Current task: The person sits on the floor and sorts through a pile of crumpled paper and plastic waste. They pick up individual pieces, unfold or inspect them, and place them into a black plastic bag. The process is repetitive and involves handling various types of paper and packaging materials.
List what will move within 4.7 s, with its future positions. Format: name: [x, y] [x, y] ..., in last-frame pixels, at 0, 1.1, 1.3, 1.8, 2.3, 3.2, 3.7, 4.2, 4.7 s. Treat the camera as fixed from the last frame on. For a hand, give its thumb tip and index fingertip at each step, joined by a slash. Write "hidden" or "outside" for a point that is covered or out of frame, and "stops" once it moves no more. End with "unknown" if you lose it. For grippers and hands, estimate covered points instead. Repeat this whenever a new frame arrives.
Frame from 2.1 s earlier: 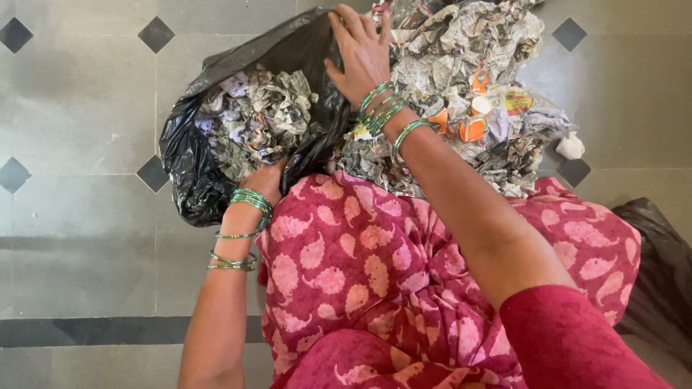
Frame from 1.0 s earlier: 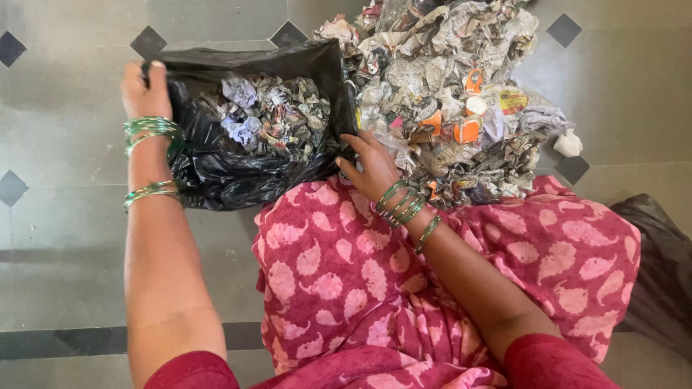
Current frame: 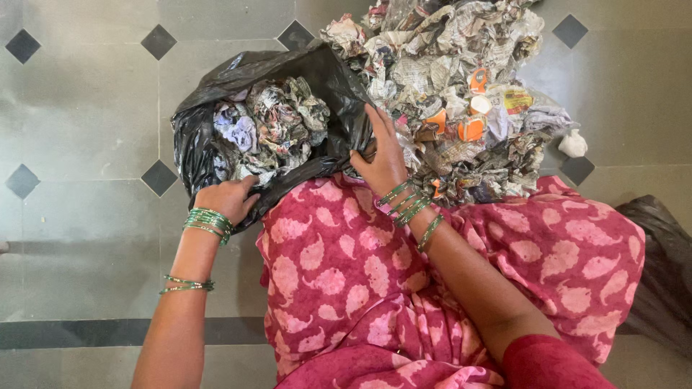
newspaper piece with blue-grey patch: [422, 73] [422, 73] [422, 73] [434, 76] [436, 99] [419, 159] [408, 175] [439, 157] [433, 169]
left hand: [257, 195]/[254, 180] [426, 168]/[426, 158] [427, 167]/[425, 158] [429, 164]/[428, 154] [405, 149]/[421, 140] [379, 153]/[392, 146] [379, 151]/[401, 147] [371, 147]/[364, 134] [386, 156]/[380, 140]
right hand: [354, 152]/[368, 104] [470, 108]/[468, 95] [463, 90]/[452, 65] [466, 90]/[462, 68] [457, 137]/[454, 125] [464, 163]/[504, 117] [440, 161]/[444, 146] [515, 140]/[507, 140] [505, 148]/[521, 120]

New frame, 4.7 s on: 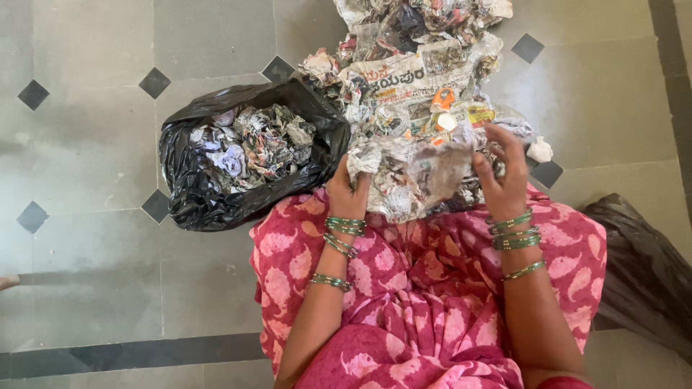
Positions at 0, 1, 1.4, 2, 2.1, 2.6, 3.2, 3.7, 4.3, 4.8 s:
newspaper piece with blue-grey patch: [411, 175] [397, 178] [418, 195] [423, 179] [418, 175] [407, 167] [401, 168] [399, 157] [391, 156] [387, 151]
left hand: [367, 167]/[360, 151] [381, 167]/[381, 153] [402, 185]/[387, 154] [400, 191]/[401, 183] [394, 181]/[392, 175] [374, 151]/[363, 142] [377, 167]/[368, 149] [384, 166]/[362, 143] [391, 163]/[383, 159] [379, 159]/[377, 159]
right hand: [475, 152]/[489, 125] [429, 177]/[433, 129] [432, 160]/[428, 146] [445, 141]/[447, 123] [442, 151]/[459, 112] [423, 166]/[427, 150] [417, 168]/[424, 137] [426, 164]/[444, 132] [409, 172]/[415, 155] [417, 166]/[415, 165]

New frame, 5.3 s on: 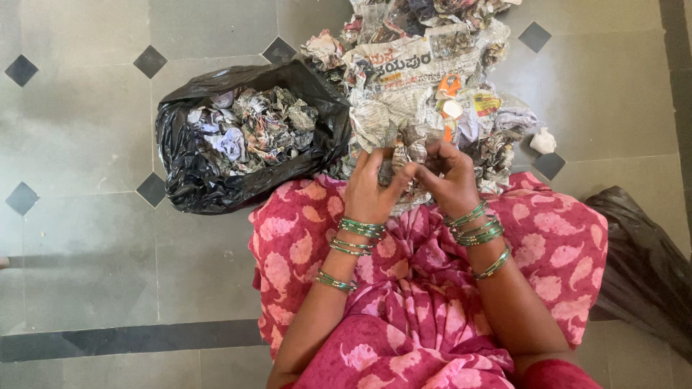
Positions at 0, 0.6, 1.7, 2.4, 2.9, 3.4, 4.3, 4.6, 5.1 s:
newspaper piece with blue-grey patch: [398, 145] [402, 152] [415, 168] [410, 184] [404, 177] [434, 174] [401, 179] [401, 176] [395, 178]
left hand: [408, 168]/[390, 155] [391, 161]/[378, 146] [389, 176]/[375, 148] [362, 156]/[377, 159] [388, 179]/[373, 135] [430, 214]/[419, 177] [394, 184]/[394, 165] [398, 183]/[397, 170] [384, 173]/[392, 167]
right hand: [415, 168]/[422, 159] [439, 153]/[458, 119] [445, 167]/[451, 128] [461, 159]/[435, 158] [415, 189]/[422, 157] [430, 169]/[445, 157] [412, 190]/[410, 171] [412, 184]/[426, 168] [410, 170]/[413, 158]

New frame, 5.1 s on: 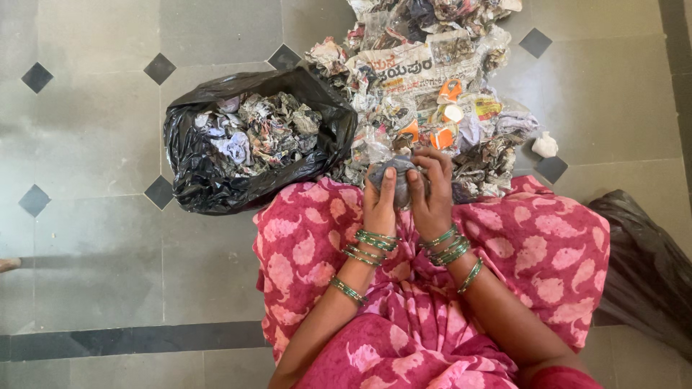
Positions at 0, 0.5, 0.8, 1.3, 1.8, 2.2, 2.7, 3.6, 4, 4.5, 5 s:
newspaper piece with blue-grey patch: [397, 179] [381, 191] [374, 199] [378, 195] [375, 194] [379, 201] hidden hidden [363, 202] [365, 194] [367, 216]
left hand: [386, 174]/[393, 169] [362, 174]/[383, 164] [348, 172]/[377, 155] [365, 170]/[377, 154] [367, 164]/[365, 144] [341, 169]/[391, 154] [365, 171]/[402, 157] [385, 183]/[398, 179] [349, 176]/[364, 170] [349, 178]/[374, 171] [344, 178]/[379, 168]
right hand: [411, 172]/[415, 160] [398, 181]/[394, 174] [390, 184]/[385, 181] [386, 169]/[382, 146] [377, 204]/[371, 180] [365, 202]/[370, 189] [398, 180]/[396, 201] [395, 177]/[387, 151] [358, 212]/[351, 191] [360, 195]/[360, 178] [363, 196]/[363, 204]

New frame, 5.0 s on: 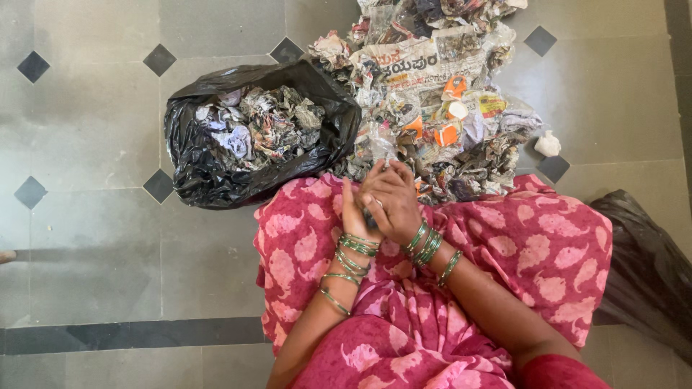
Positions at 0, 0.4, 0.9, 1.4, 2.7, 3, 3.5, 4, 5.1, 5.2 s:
newspaper piece with blue-grey patch: [370, 214] [359, 212] [344, 209] [264, 122] [301, 147] hidden hidden hidden hidden hidden
newspaper piece with colorful advertisement: [400, 108] [400, 108] [400, 108] [400, 108] [400, 108] [402, 112] [402, 123] [410, 164] [409, 171] [412, 173]
left hand: [346, 175]/[382, 166] [339, 183]/[364, 184] [307, 178]/[339, 186] [271, 126]/[255, 113] [305, 173]/[293, 152] [287, 184]/[277, 172] [380, 162]/[379, 142] [390, 174]/[396, 163] [385, 170]/[385, 160] [389, 173]/[384, 160]
right hand: [366, 194]/[366, 203] [356, 201]/[349, 194] [352, 211]/[340, 189] [319, 190]/[315, 177] [400, 138]/[392, 126] [397, 139]/[394, 123] [407, 162]/[406, 137] [419, 172]/[433, 154] [437, 159]/[438, 152] [441, 158]/[443, 149]

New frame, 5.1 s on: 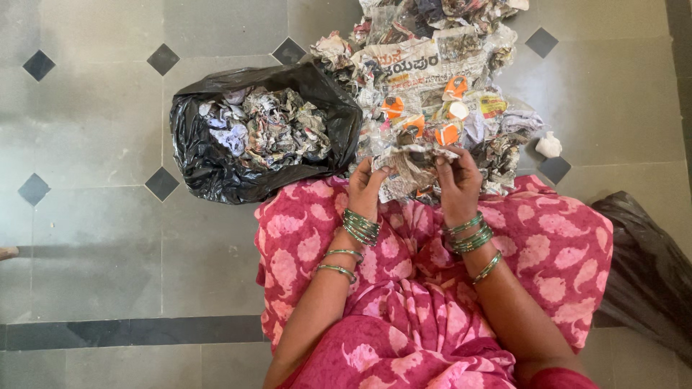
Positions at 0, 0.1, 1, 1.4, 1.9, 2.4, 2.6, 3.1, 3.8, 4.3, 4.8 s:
newspaper piece with colorful advertisement: [411, 171] [414, 173] [418, 190] [391, 171] [405, 172] [401, 173] [404, 174] [416, 178] [415, 170] stops
left hand: [387, 170]/[387, 160] [391, 173]/[386, 160] [404, 176]/[407, 167] [375, 162]/[373, 151] [363, 159]/[359, 150] [363, 158]/[369, 152] [363, 158]/[370, 151] [358, 159]/[375, 165] [381, 163]/[414, 162] [397, 170]/[406, 167] [401, 178]/[407, 157]
right hand: [440, 160]/[440, 152] [444, 158]/[445, 149] [416, 153]/[429, 154] [387, 197]/[407, 154] [443, 161]/[449, 147] [426, 180]/[436, 153] [437, 169]/[436, 161] [457, 155]/[464, 148] [429, 171]/[429, 158] [419, 180]/[416, 157] [415, 181]/[414, 159]

